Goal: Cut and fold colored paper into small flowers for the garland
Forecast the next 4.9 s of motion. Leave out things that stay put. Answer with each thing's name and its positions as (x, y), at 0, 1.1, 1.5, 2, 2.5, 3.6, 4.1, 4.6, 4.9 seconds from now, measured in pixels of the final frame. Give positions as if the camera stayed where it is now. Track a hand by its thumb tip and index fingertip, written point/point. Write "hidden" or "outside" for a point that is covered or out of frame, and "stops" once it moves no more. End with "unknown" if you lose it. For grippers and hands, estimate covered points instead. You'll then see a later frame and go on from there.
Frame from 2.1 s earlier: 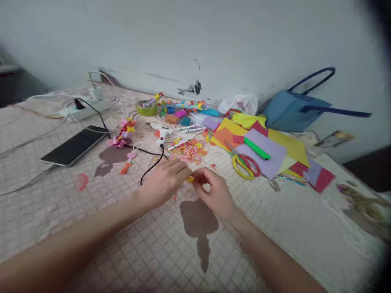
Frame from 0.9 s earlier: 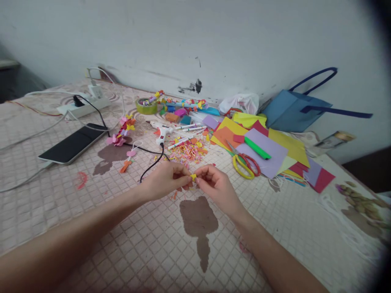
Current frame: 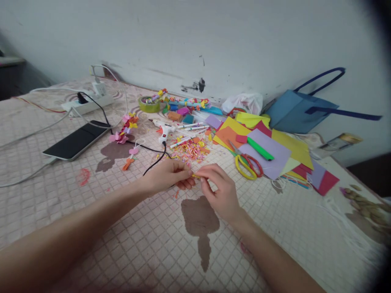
left hand: (196, 173)/(194, 182) (198, 174)/(192, 183) (197, 168)/(193, 179) (197, 172)/(191, 181) (199, 176)/(195, 181) (199, 186)/(196, 188) (197, 184)/(193, 186) (198, 181)/(192, 186) (197, 176)/(193, 183)
right hand: (204, 180)/(194, 176) (199, 175)/(198, 184) (202, 173)/(200, 182) (199, 177)/(200, 175) (205, 178)/(198, 176) (196, 178)/(199, 175) (196, 179)/(198, 180) (198, 176)/(199, 182) (198, 176)/(199, 182)

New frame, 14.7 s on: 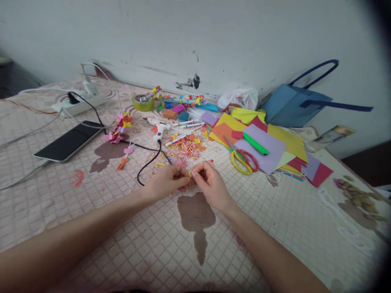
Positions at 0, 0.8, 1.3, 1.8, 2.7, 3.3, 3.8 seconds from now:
right hand: (194, 174)/(195, 176) (192, 174)/(196, 167) (192, 171)/(193, 175) (193, 172)/(195, 177) (196, 168)/(195, 176) (194, 171)/(197, 171) (197, 174)/(197, 177)

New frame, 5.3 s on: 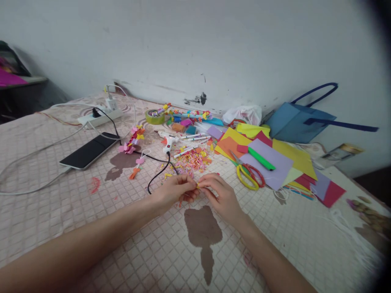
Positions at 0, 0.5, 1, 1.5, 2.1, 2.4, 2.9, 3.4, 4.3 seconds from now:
left hand: (201, 185)/(195, 188) (203, 185)/(198, 192) (203, 189)/(200, 193) (202, 186)/(200, 193) (202, 193)/(200, 194) stops
right hand: (205, 189)/(198, 190) (202, 189)/(200, 190) (201, 188)/(201, 190) (202, 187)/(202, 188) (203, 187)/(203, 188) (201, 187)/(202, 188) (203, 183)/(203, 183) (201, 186)/(202, 186) (203, 182)/(202, 189)

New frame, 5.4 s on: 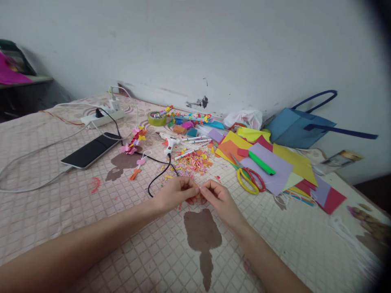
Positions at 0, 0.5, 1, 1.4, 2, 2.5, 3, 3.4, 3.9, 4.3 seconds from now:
small yellow paper piece: (200, 190) (199, 190) (194, 173) (186, 160) (195, 172) (199, 186) (200, 187) (199, 187) (196, 180) (194, 174)
scissors with yellow and red handles: (246, 176) (246, 176) (246, 176) (244, 175) (248, 163) (215, 175) stops
left hand: (204, 190)/(199, 195) (203, 191)/(198, 195) (197, 174)/(192, 179) (189, 161)/(185, 166) (197, 174)/(193, 178) (202, 188)/(198, 192) (201, 187)/(197, 191) (200, 189)/(198, 193) (198, 182)/(193, 186) (194, 176)/(191, 182)
right hand: (202, 188)/(201, 196) (202, 188)/(203, 196) (211, 182)/(210, 177) (243, 176)/(252, 176) (243, 171)/(242, 169) (201, 185)/(208, 177) (201, 185)/(208, 179) (200, 184)/(208, 179) (203, 183)/(211, 179) (217, 187)/(217, 175)

